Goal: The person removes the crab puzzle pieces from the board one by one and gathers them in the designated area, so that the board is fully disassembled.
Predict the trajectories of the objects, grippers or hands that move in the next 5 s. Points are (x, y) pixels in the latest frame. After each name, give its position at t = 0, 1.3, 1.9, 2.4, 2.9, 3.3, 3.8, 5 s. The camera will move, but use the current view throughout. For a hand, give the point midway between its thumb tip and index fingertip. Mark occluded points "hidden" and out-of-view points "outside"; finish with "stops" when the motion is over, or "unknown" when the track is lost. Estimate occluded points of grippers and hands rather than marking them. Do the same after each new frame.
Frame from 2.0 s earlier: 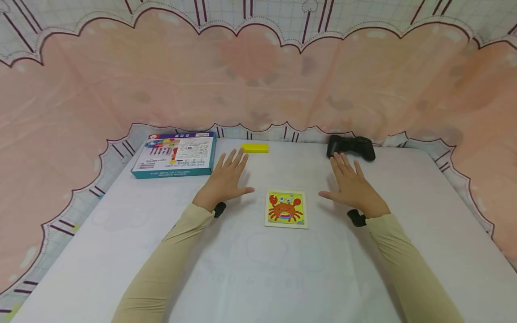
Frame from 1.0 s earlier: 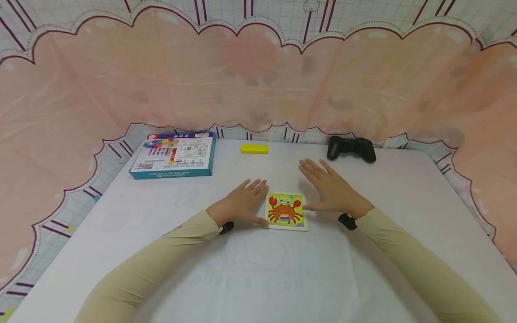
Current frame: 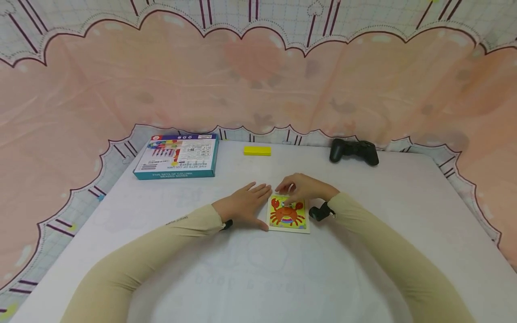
jigsaw piece with red crab claw: (275, 203) (275, 203) (275, 202) (276, 202) (275, 201) (276, 201) (279, 198) (329, 181)
right hand: (273, 198) (272, 198) (272, 197) (273, 198) (273, 198) (273, 198) (277, 195) (328, 180)

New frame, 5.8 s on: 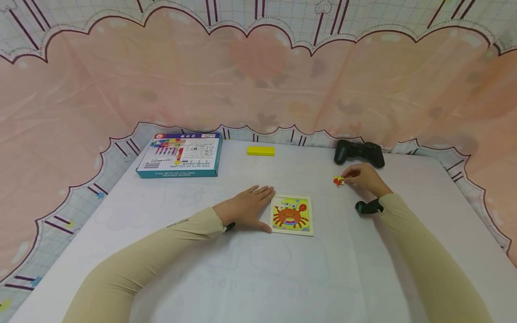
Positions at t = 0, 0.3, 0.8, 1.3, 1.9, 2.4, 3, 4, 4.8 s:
right hand: (338, 179) (337, 179) (336, 182) (337, 183) (338, 183) (339, 182) (340, 181) (308, 187) (283, 202)

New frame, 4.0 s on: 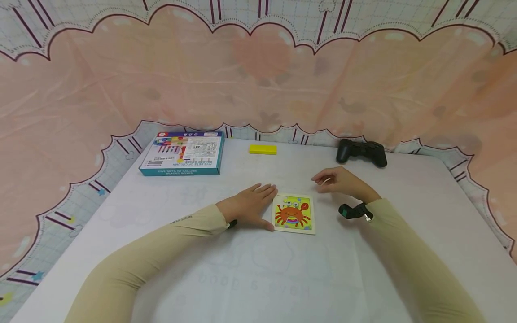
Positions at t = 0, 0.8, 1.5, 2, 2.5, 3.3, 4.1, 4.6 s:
right hand: (310, 186) (285, 201) (283, 203) (284, 202) stops

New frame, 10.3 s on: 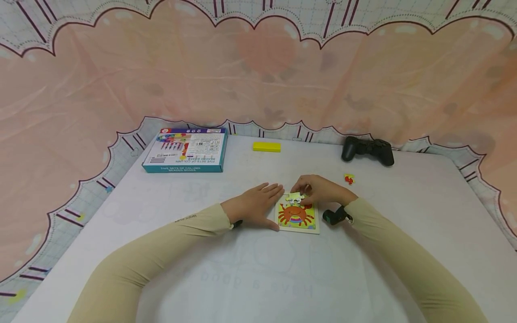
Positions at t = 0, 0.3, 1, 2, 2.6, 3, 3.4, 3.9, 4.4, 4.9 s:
jigsaw piece with crab eyes: (295, 197) (297, 197) (348, 182) (364, 180) stops
right hand: (289, 199) (293, 197) (345, 183) (360, 181) (359, 181) (359, 182) (360, 181) (360, 178) (342, 184) (310, 196)

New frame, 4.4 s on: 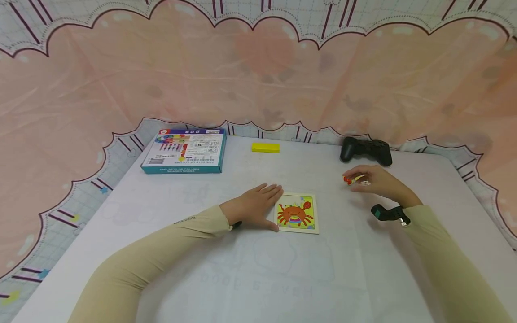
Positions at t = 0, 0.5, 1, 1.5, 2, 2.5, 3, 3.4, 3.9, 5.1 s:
right hand: (341, 184) (309, 197) (299, 203) (299, 205) (299, 206) (299, 206) (299, 204) stops

